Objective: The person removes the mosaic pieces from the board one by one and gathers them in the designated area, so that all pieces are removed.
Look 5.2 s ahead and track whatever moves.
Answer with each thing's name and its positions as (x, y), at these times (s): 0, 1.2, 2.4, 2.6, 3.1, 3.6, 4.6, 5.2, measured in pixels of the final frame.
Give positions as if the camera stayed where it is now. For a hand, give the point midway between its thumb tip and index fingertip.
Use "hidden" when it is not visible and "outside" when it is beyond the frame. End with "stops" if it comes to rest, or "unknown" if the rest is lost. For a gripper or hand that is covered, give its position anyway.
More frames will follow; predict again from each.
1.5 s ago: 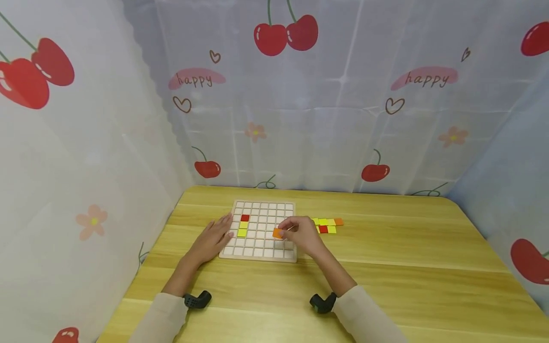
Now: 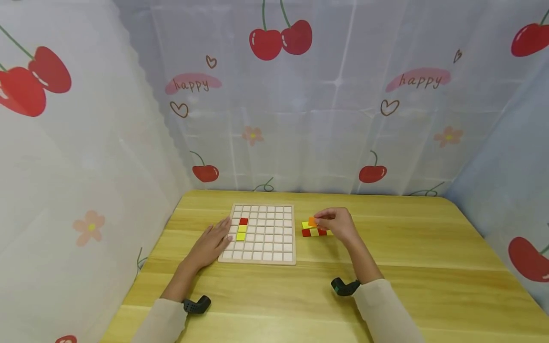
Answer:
orange square tile: (312, 222) (336, 222) (339, 230) stops
right hand: (318, 219) (341, 220) (345, 226) (345, 226) (345, 223) (340, 212) (297, 222) (268, 228)

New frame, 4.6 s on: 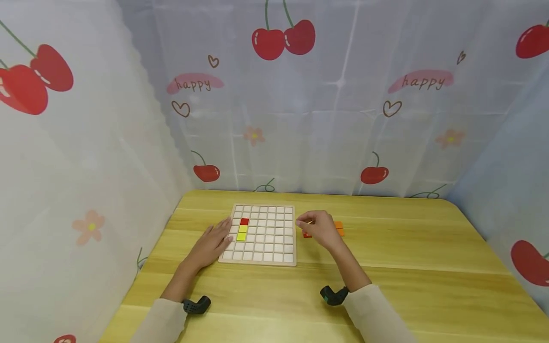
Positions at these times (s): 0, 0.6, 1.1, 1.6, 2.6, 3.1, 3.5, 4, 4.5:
right hand: (298, 223) (269, 228) (255, 223) (249, 221) (248, 219) (248, 218) (247, 217) (251, 217) (254, 221)

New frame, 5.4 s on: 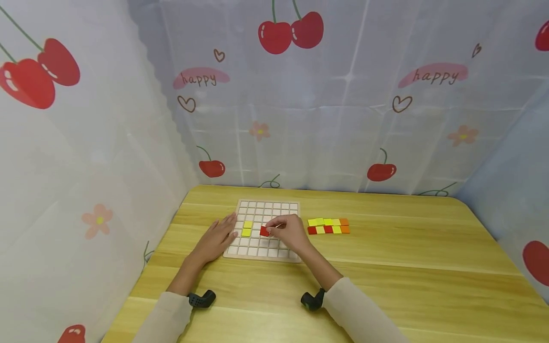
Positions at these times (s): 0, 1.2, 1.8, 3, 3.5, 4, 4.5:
red square tile: (264, 232) (284, 236) (296, 232) (314, 233) (314, 238) stops
right hand: (268, 229) (289, 234) (301, 229) (320, 231) stops

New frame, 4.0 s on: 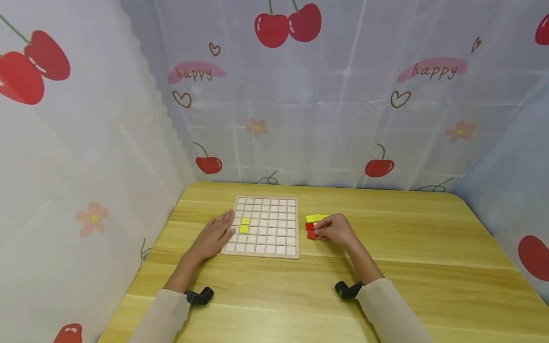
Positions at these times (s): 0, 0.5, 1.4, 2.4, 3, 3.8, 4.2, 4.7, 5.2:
right hand: (317, 231) (319, 228) (302, 225) (260, 220) (251, 220) stops

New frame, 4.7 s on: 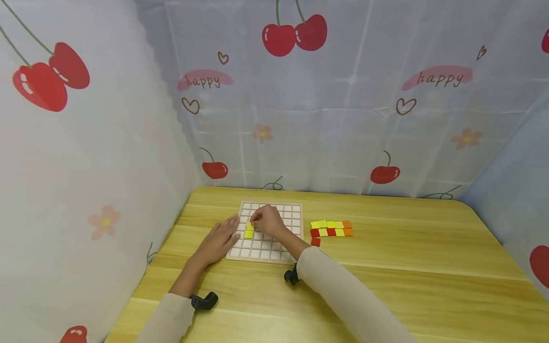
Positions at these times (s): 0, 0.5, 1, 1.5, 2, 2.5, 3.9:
yellow square tile: (250, 227) (252, 227) (259, 229) (265, 235) (276, 239) (288, 242) (315, 235)
right hand: (253, 224) (257, 224) (263, 225) (270, 231) (280, 237) (292, 239) (320, 232)

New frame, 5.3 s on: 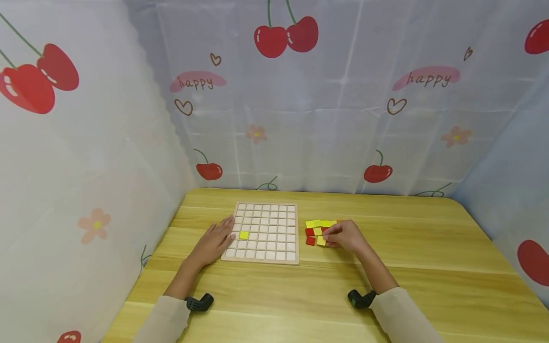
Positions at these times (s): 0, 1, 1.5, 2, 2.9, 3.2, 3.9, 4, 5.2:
right hand: (326, 237) (326, 237) (327, 233) (322, 230) (306, 234) (293, 236) (269, 235) (266, 235) (250, 233)

